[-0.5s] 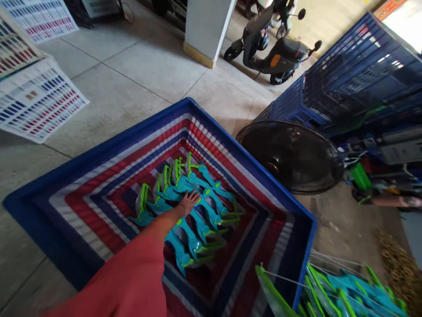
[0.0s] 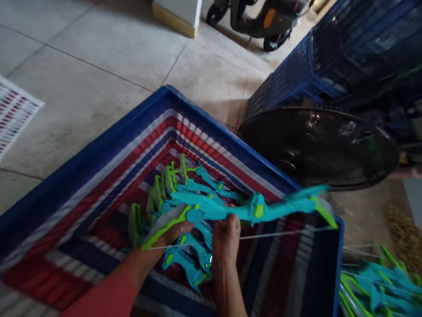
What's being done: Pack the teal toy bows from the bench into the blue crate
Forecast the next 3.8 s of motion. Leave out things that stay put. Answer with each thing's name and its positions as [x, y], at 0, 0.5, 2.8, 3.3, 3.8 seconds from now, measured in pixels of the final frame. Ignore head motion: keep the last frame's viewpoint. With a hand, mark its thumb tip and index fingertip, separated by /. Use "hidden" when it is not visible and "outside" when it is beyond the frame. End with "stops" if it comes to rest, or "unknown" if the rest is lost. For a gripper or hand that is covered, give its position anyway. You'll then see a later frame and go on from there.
teal and green toy bow: [254, 209] [221, 190] stops
right hand: [233, 213]/[229, 217] [210, 182]/[209, 187] unknown

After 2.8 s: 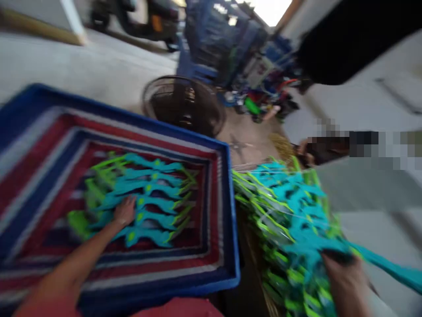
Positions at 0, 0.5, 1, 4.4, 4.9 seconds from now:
teal and green toy bow: hidden hidden [149, 193] [145, 184] [145, 184]
teal and green toy bow: hidden hidden hidden outside [357, 263]
left hand: [129, 211]/[134, 202] [138, 208]/[140, 197] unknown

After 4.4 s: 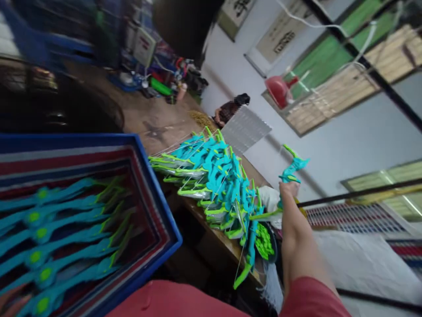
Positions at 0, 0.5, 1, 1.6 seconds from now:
teal and green toy bow: [290, 174] [237, 181] [120, 196] [53, 293]

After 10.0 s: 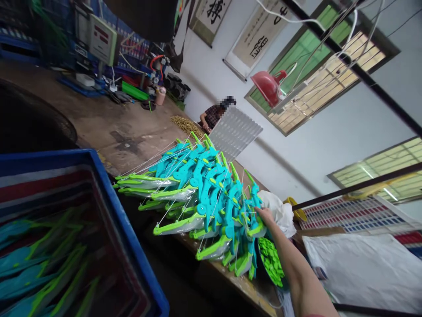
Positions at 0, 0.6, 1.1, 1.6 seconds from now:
teal and green toy bow: [253, 210] [168, 234] outside outside

